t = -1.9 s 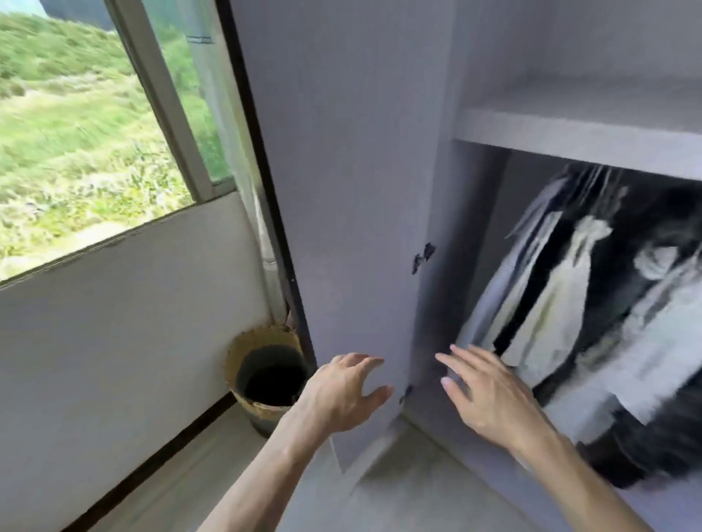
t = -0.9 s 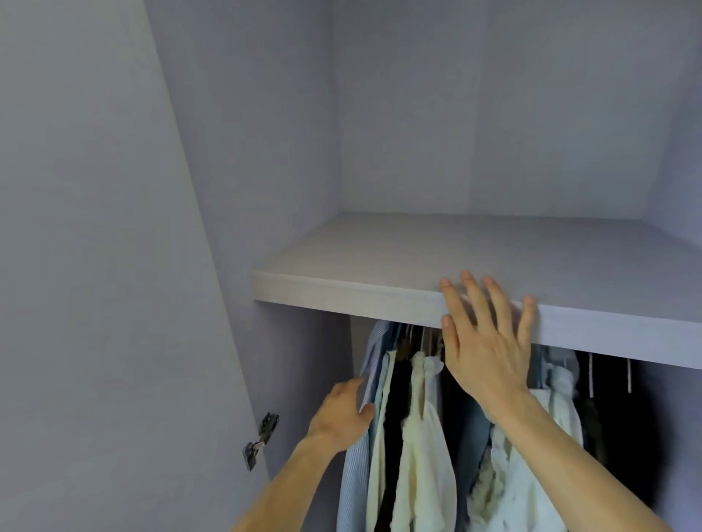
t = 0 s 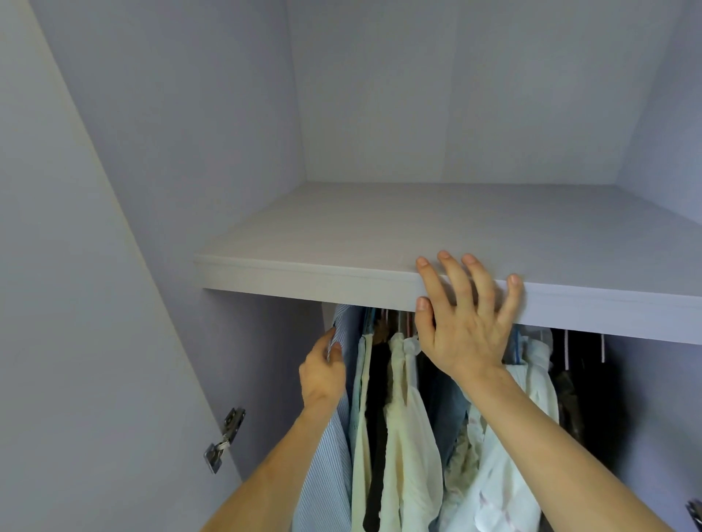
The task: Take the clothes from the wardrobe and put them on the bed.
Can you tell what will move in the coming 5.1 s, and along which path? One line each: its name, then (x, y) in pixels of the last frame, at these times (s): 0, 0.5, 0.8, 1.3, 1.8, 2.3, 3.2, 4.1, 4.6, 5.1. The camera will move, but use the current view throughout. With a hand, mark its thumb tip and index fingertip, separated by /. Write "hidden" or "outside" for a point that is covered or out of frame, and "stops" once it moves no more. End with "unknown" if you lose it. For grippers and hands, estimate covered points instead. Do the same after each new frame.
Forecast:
blue striped shirt on pink hanger: (329, 450) (316, 441) (292, 473) outside hidden hidden hidden hidden hidden hidden
left hand: (335, 345)/(331, 327) (300, 364)/(297, 343) (256, 430)/(259, 402) outside unknown
right hand: (427, 292)/(433, 251) (427, 293)/(434, 251) (394, 349)/(404, 298) outside unknown

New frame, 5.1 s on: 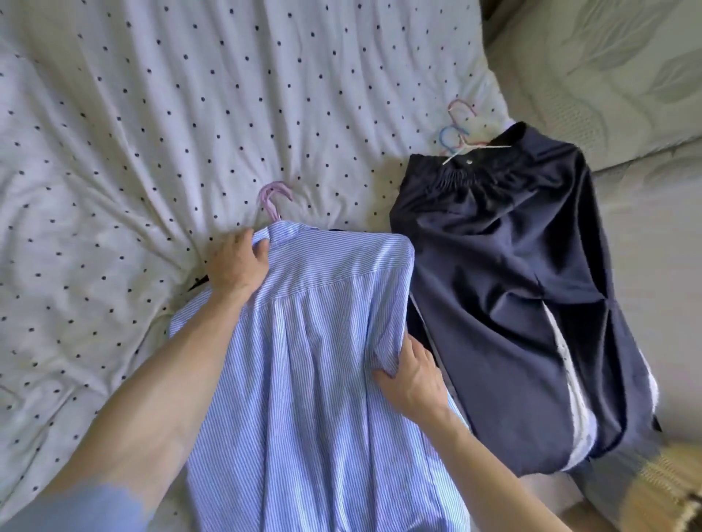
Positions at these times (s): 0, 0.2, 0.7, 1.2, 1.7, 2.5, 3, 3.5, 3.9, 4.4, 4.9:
blue striped shirt on pink hanger: (313, 384) (317, 388) (224, 531) stops
left hand: (261, 240)/(248, 241) (271, 277)/(254, 257) outside/(528, 501) outside unknown
right hand: (377, 371)/(396, 331) (409, 401)/(417, 367) outside outside unknown

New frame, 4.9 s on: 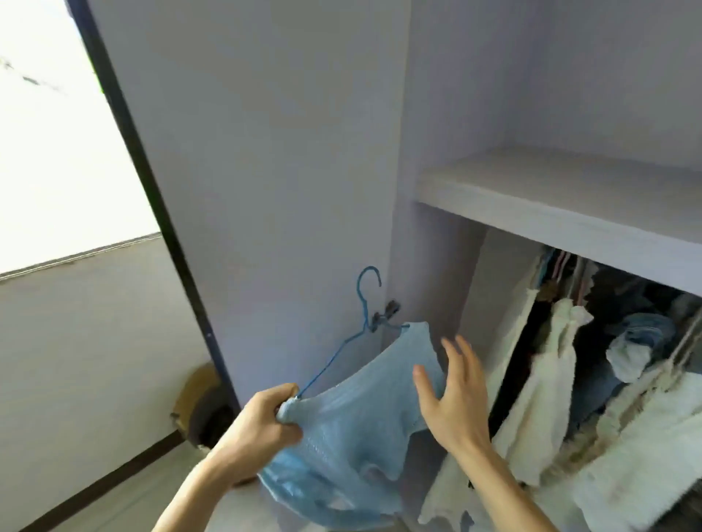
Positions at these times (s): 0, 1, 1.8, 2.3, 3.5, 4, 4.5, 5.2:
right hand: (418, 366)/(442, 340) outside unknown

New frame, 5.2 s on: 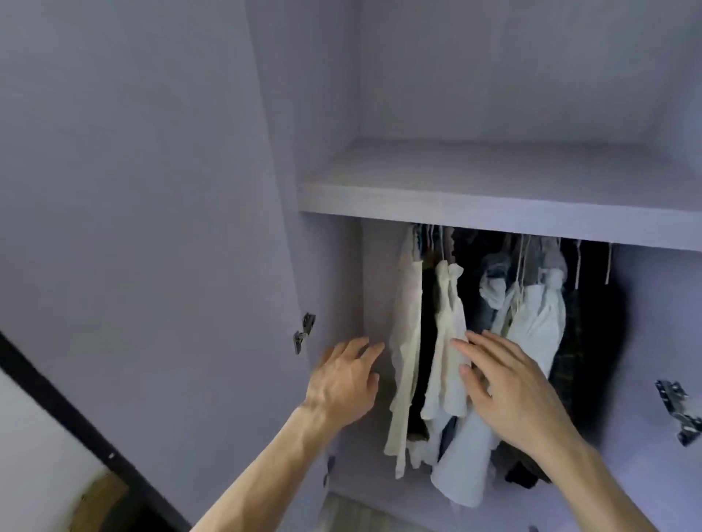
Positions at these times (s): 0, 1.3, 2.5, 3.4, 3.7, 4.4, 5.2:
white top on blue hanger: (406, 356) (410, 320) (358, 414) hidden hidden hidden hidden
left hand: (375, 368)/(380, 334) (411, 265)/(412, 256) (326, 422)/(322, 409) unknown
right hand: (467, 367)/(456, 345) (492, 209)/(497, 182) (350, 347)/(349, 340) unknown

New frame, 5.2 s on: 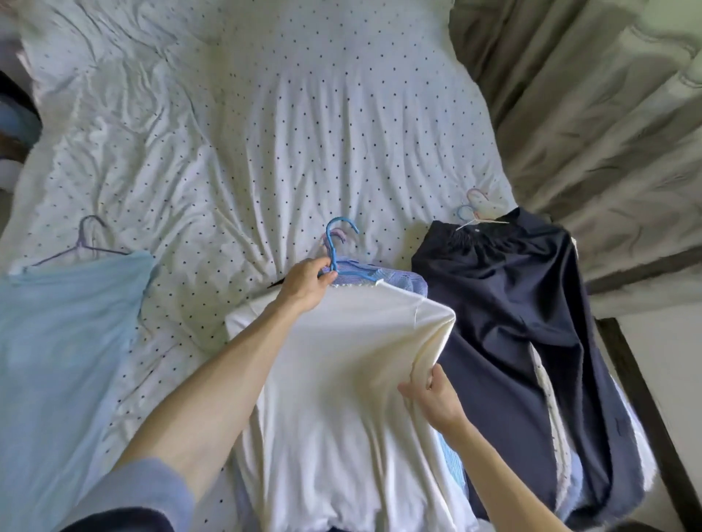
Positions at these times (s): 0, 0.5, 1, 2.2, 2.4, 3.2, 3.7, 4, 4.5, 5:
white top on blue hanger: (346, 406) (338, 369) (340, 372) hidden hidden hidden hidden hidden hidden hidden
left hand: (331, 273)/(326, 278) (322, 256)/(321, 259) (328, 265)/(326, 262) outside outside unknown
right hand: (399, 388)/(414, 377) (397, 359)/(408, 345) (404, 373)/(415, 356) outside unknown

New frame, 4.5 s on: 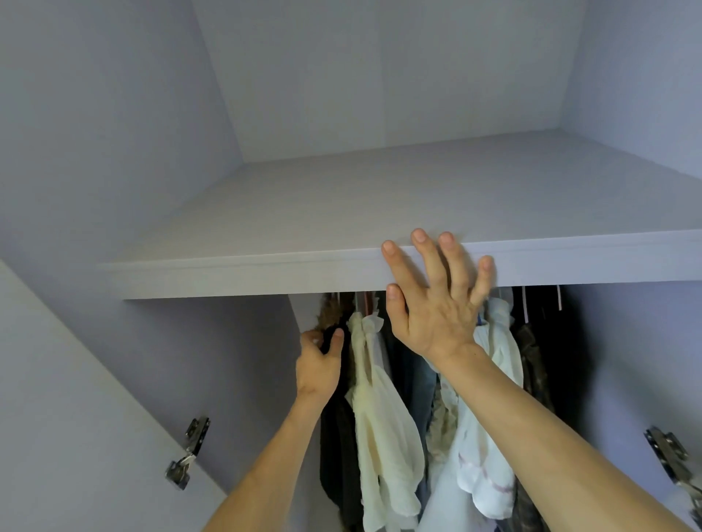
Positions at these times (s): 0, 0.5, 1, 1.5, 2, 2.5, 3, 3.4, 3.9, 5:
black fur-collared top on pink hanger: (337, 422) (321, 410) (313, 415) outside hidden hidden hidden hidden hidden hidden
left hand: (339, 331)/(324, 332) (306, 325)/(305, 300) (282, 360)/(275, 328) outside unknown
right hand: (394, 278)/(394, 236) (394, 276)/(394, 234) (394, 286)/(398, 237) outside/(258, 531) unknown

